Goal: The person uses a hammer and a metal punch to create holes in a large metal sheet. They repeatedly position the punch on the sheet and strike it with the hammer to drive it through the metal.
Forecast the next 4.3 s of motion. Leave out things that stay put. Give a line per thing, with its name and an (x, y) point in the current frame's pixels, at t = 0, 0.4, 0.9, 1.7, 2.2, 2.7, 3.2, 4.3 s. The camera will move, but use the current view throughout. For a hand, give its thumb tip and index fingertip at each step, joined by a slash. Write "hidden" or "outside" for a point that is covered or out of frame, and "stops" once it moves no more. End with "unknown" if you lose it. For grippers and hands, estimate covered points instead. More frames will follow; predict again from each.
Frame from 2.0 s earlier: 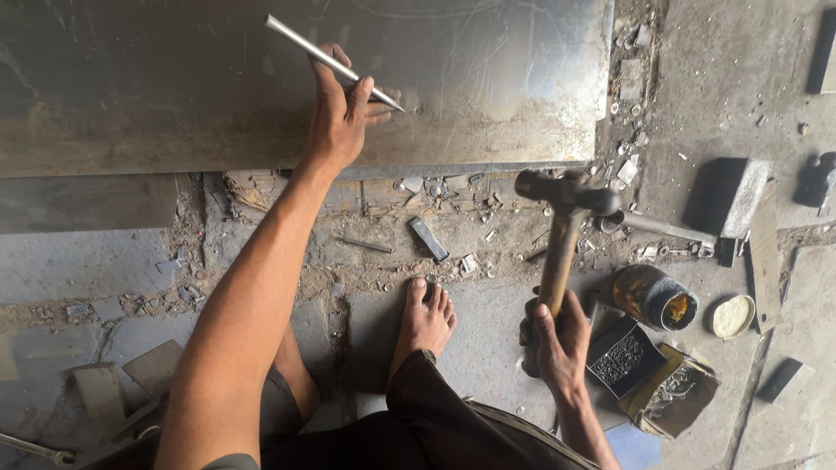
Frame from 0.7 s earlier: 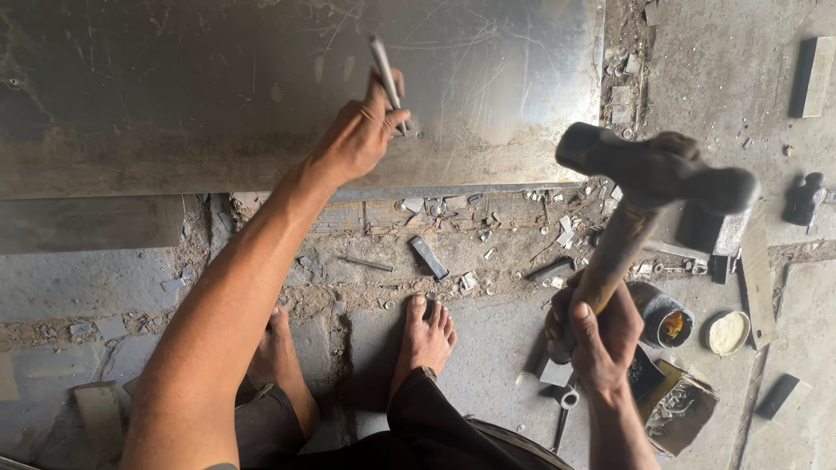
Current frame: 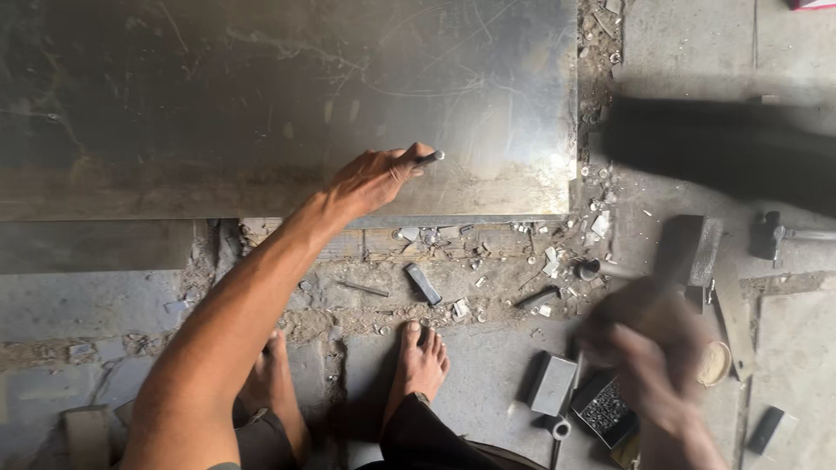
ball-peen hammer with wooden handle: (679, 222) (613, 203) (593, 210) (506, 336) stops
long pointed steel punch: (423, 161) (423, 166) (408, 143) (427, 193) (454, 293) (411, 187) (520, 337) (527, 353)
large metal sheet with punched holes: (287, 104) (287, 104) (287, 104) (287, 104) (311, 101) (350, 9) outside (387, 144)
left hand: (419, 157)/(417, 169) (415, 168)/(410, 166) (410, 148)/(406, 153) (433, 224)/(443, 202) (301, 197)/(346, 172) (270, 46)/(289, 43) (374, 156)/(377, 143) (296, 237)/(345, 197)
right hand: (608, 320)/(604, 296) (582, 305)/(577, 284) (570, 297)/(578, 282) (502, 349)/(511, 335) (448, 295)/(446, 285) (413, 197)/(416, 184) (508, 340)/(514, 334) (520, 335)/(515, 332)

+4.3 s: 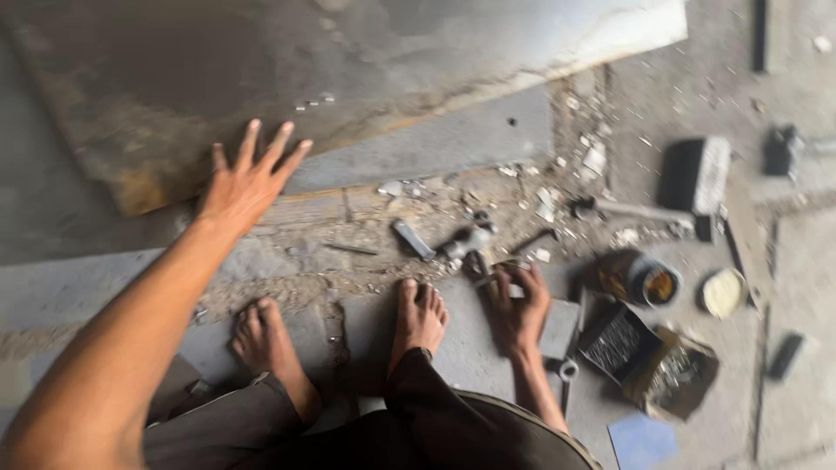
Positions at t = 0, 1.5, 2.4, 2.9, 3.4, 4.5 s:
long pointed steel punch: (512, 287) (344, 126) (392, 163) (414, 181) (491, 267) (491, 267)
left hand: (261, 192)/(304, 142) (305, 208)/(332, 176) (307, 225)/(340, 183) (291, 213)/(332, 176) (284, 207)/(339, 169) (316, 205)/(351, 159)
right hand: (504, 271)/(499, 269) (326, 133)/(310, 130) (326, 128)/(330, 130) (445, 195)/(441, 190) (402, 288)/(393, 273) (377, 153)/(373, 146)

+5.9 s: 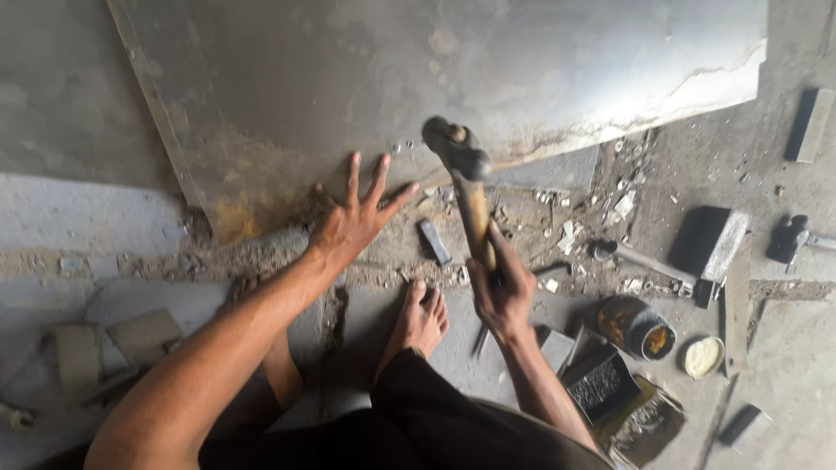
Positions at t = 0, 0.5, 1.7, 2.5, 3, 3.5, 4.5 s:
ball-peen hammer with wooden handle: (472, 198) (441, 191) (517, 348) stops
large metal sheet with punched holes: (411, 85) (411, 85) (314, 180) outside hidden hidden hidden
large metal sheet with notched corners: (68, 98) (68, 98) (68, 98) (68, 98) (68, 98) (69, 93) (257, 9)
left hand: (366, 206)/(413, 185) (375, 218)/(412, 188) (108, 338)/(69, 316) outside (124, 248)/(99, 239) (160, 217)/(166, 222) (323, 241)/(311, 235)
right hand: (471, 255)/(493, 218) (449, 247)/(462, 212) (563, 123)/(585, 114) (217, 404)/(205, 399) (346, 320)/(320, 312) (374, 278)/(361, 273) (488, 163)/(493, 192)

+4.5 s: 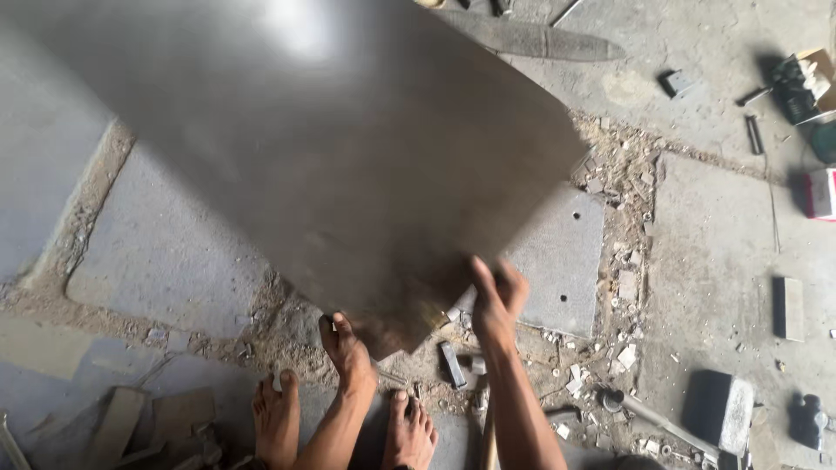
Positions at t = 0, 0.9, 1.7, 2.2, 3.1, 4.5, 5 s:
ball-peen hammer with wooden handle: (490, 424) (495, 388) (500, 398) (503, 400) (537, 278) (509, 382) (509, 385)
large metal sheet with notched corners: (340, 144) (508, 201) stops
short flat steel chisel: (452, 364) (458, 346) (461, 216) (468, 226) (473, 239) (457, 324) (454, 340)
left hand: (334, 309)/(325, 306) (443, 333)/(441, 333) (466, 229)/(467, 223) (472, 239)/(473, 232) (474, 250)/(474, 236) (474, 261)/(472, 234) (470, 240)/(464, 238)
right hand: (471, 258)/(474, 281) (488, 355)/(492, 350) (497, 413)/(486, 393) (500, 408)/(488, 399) (530, 318)/(535, 332) (493, 395)/(496, 394) (492, 398)/(494, 395)

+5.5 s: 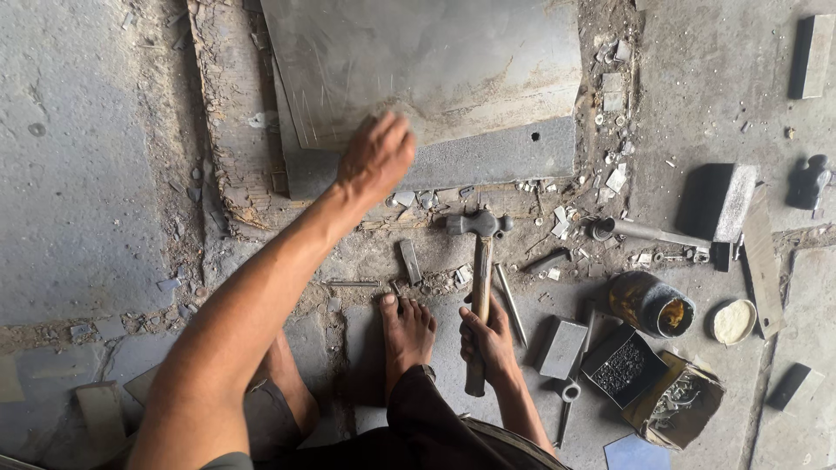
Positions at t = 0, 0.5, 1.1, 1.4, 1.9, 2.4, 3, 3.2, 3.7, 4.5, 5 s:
ball-peen hammer with wooden handle: (481, 282) (483, 284) (482, 284) (484, 284) (483, 262) (482, 258) (460, 215) (447, 206) (438, 211) (469, 289) (469, 289)
long pointed steel punch: (511, 305) (511, 305) (511, 305) (511, 305) (511, 305) hidden hidden hidden hidden (501, 288) (521, 267)
large metal sheet with notched corners: (425, 65) (425, 65) (425, 65) (425, 65) (443, 63) (451, 67) (432, 95) (428, 98) (433, 104) (425, 79) (417, 74)
left hand: (397, 138)/(399, 137) (404, 146)/(393, 156) (405, 134)/(401, 129) (337, 137)/(317, 117) (340, 133)/(326, 126) (355, 134)/(343, 137) (337, 164)/(314, 170) (337, 163)/(312, 168) (340, 162)/(307, 159) (319, 124)/(295, 132) (362, 140)/(349, 141)
right hand: (462, 310)/(466, 302) (461, 312)/(466, 304) (462, 310)/(465, 304) (464, 309)/(466, 304) (462, 303)/(479, 285) (464, 296)/(486, 271) (463, 261)/(483, 222) (455, 251)/(471, 212) (447, 254)/(457, 211) (502, 293)/(514, 281) (522, 261)/(527, 248)

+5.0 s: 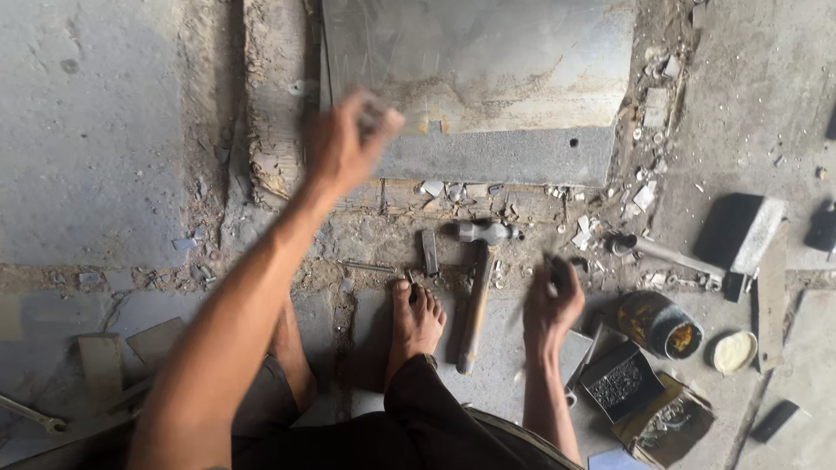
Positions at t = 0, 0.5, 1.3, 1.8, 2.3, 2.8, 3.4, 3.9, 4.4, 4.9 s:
ball-peen hammer with wooden handle: (481, 285) (482, 282) (730, 271) (506, 172) (555, 210) (430, 173) (436, 172) (477, 229) (484, 233) (486, 236)
long pointed steel punch: (554, 272) (314, 116) (416, 121) (423, 124) (430, 130) (248, 75) (223, 71) (213, 88) (271, 89) (306, 99)
large metal sheet with notched corners: (477, 63) (477, 63) (477, 63) (477, 63) (477, 63) (477, 63) (459, 64) (416, 73) stops
left hand: (399, 117)/(381, 116) (308, 101)/(287, 89) (419, 113)/(429, 113) (410, 111)/(430, 109) (419, 133)/(425, 124) (314, 76)/(309, 70) (293, 81)/(287, 66) (257, 90)/(248, 94) (274, 81)/(260, 65) (317, 94)/(280, 67)
right hand: (541, 263)/(547, 251) (470, 307)/(499, 286) (600, 315)/(598, 293) (538, 257)/(550, 216) (537, 269)/(556, 236) (441, 220)/(457, 185) (441, 214)/(453, 194) (469, 271)/(488, 252) (473, 270)/(492, 253) (480, 273)/(498, 249)

